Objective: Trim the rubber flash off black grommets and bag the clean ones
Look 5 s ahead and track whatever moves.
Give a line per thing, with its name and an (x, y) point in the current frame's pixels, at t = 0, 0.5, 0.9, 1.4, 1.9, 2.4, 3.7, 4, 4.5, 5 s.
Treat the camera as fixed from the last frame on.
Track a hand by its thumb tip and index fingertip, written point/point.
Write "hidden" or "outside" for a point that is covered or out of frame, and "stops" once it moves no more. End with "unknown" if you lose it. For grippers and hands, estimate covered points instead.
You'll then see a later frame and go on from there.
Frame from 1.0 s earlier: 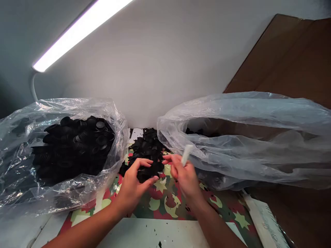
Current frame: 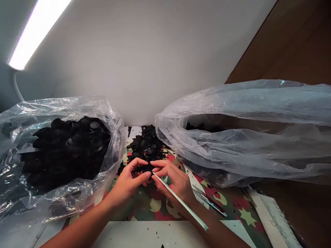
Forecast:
white-handled trimming tool: (179, 201) (175, 202) (186, 178) (151, 194) (151, 202) (149, 219) (168, 196) (148, 210) (152, 205) (159, 217)
black ribbed rubber grommet: (146, 169) (145, 173) (143, 167) (146, 174) (146, 177) (145, 176) (148, 167) (147, 169) (144, 178) (144, 182)
left hand: (154, 172)/(148, 167) (154, 176)/(148, 171) (145, 172)/(147, 161) (150, 178)/(154, 163) (148, 183)/(147, 187) (145, 159)/(146, 171) (149, 168)/(149, 161) (150, 171)/(150, 162) (144, 186)/(152, 157) (152, 191)/(156, 179)
right hand: (155, 176)/(156, 181) (161, 167)/(156, 172) (170, 161)/(164, 159) (149, 173)/(154, 177) (152, 176)/(152, 181) (149, 183)/(152, 195) (154, 170)/(155, 181) (148, 179)/(149, 185) (145, 181)/(152, 181) (149, 181)/(159, 194)

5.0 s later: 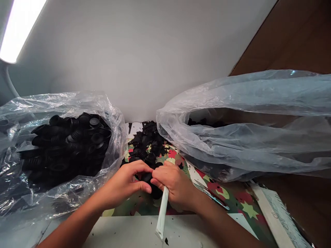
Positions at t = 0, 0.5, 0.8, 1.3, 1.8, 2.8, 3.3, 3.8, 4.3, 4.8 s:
white-handled trimming tool: (162, 212) (150, 223) (153, 241) (168, 179) (177, 175) (182, 163) (177, 157) (170, 156) (159, 167) (179, 147)
black ribbed rubber grommet: (146, 178) (149, 177) (126, 155) (146, 172) (151, 179) (153, 167) (117, 156) (56, 130) hidden hidden
ragged black rubber flash piece: (156, 191) (146, 191) (144, 195) (145, 205) stops
left hand: (155, 188)/(158, 175) (155, 173)/(153, 176) (142, 155)/(137, 160) (152, 172)/(149, 169) (155, 177)/(153, 176) (155, 174)/(152, 162) (112, 158)/(120, 154) (67, 130)/(69, 129) (76, 139)/(76, 138) (120, 146)/(120, 142)
right hand: (152, 177)/(161, 190) (153, 180)/(159, 195) (147, 200)/(153, 212) (159, 163)/(154, 165) (172, 156)/(169, 163) (159, 163)/(161, 176) (166, 155)/(163, 166) (165, 153)/(161, 165) (162, 171)/(160, 171) (166, 154)/(168, 153)

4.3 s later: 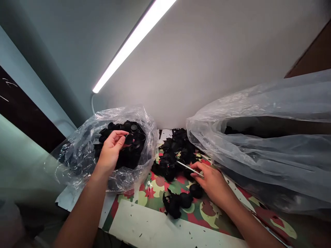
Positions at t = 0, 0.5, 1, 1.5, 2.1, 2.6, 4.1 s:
white-handled trimming tool: (189, 169) (213, 151) (195, 165) (205, 167) (201, 185) (191, 185) (207, 167)
left hand: (127, 135)/(127, 134) (155, 144)/(155, 140) (185, 172)/(180, 154) (185, 170)/(183, 160) (178, 165)/(178, 161) (188, 175)/(185, 160) (183, 172)/(179, 159)
right hand: (192, 173)/(191, 173) (197, 156)/(199, 156) (188, 162)/(185, 166) (185, 164)/(189, 176) (185, 169)/(187, 178) (184, 170)/(186, 177) (184, 168)/(188, 175)

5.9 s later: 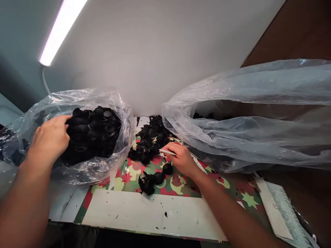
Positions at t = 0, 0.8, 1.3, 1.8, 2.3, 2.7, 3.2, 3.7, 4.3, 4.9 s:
white-handled trimming tool: (168, 152) (202, 141) (187, 168) (181, 171) (179, 161) (154, 173) (162, 181) (158, 169) (155, 170) (154, 178)
black ribbed rubber grommet: hidden (157, 153) (155, 149) (154, 154) (154, 153) (153, 155) (151, 155) (144, 146) (153, 153) (147, 148)
left hand: (70, 124)/(73, 117) (161, 150)/(159, 147) (160, 150)/(157, 146) (161, 158)/(157, 153) (159, 153)/(155, 147) (159, 161)/(163, 148) (159, 159)/(162, 157) (145, 141)/(146, 139) (152, 154)/(159, 151) (146, 137)/(144, 138)
right hand: (162, 150)/(161, 156) (183, 138)/(168, 141) (162, 151)/(164, 155) (165, 148)/(163, 151) (166, 147)/(159, 143) (158, 155)/(159, 159) (159, 156)/(164, 164) (155, 154)/(159, 163) (161, 154)/(161, 160) (156, 163)/(161, 173)

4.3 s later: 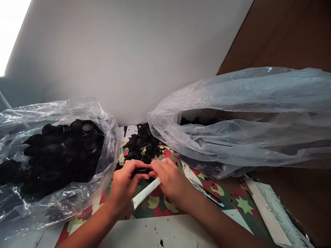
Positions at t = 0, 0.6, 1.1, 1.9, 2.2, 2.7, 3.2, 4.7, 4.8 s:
white-handled trimming tool: (146, 192) (146, 204) (168, 156) (145, 181) (143, 209) (141, 211) (161, 193) (161, 160) (168, 158)
black ribbed rubber grommet: (142, 171) (134, 169) (144, 173) (143, 173) (145, 179) (118, 162) (144, 173) (145, 172) (146, 170)
left hand: (142, 172)/(149, 168) (132, 157)/(131, 156) (146, 171)/(148, 162) (145, 177)/(150, 172) (151, 176)/(144, 175) (119, 155)/(117, 157) (144, 173)/(140, 170) (152, 178)/(148, 166) (151, 177)/(148, 165)
right hand: (152, 171)/(152, 179) (146, 184)/(153, 196) (149, 166)/(155, 177) (151, 172)/(154, 180) (148, 180)/(157, 191) (148, 181)/(155, 195) (154, 170)/(146, 167) (151, 165)/(154, 176) (151, 166)/(155, 177)

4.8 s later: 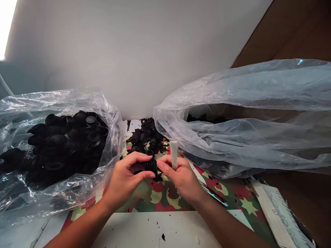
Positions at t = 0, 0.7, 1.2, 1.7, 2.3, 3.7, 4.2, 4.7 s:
white-handled trimming tool: (174, 154) (176, 150) (167, 157) (167, 158) (174, 153) (180, 188) (178, 196) (183, 161)
black ribbed rubber grommet: (150, 165) (144, 163) (130, 172) (33, 136) hidden hidden hidden hidden
black ribbed rubber grommet: hidden hidden hidden hidden (154, 164) (146, 159) (145, 164) (154, 169)
left hand: (156, 173)/(152, 161) (142, 156)/(149, 155) (133, 155)/(138, 152) (36, 136)/(35, 136) (161, 172)/(162, 154) (150, 161)/(143, 157) (155, 167)/(144, 161) (158, 167)/(155, 157)
right hand: (156, 162)/(159, 173) (170, 150)/(167, 157) (163, 164)/(164, 169) (166, 173)/(167, 170) (163, 161)/(162, 162) (157, 168)/(157, 172) (158, 168)/(150, 170) (167, 155)/(168, 159)

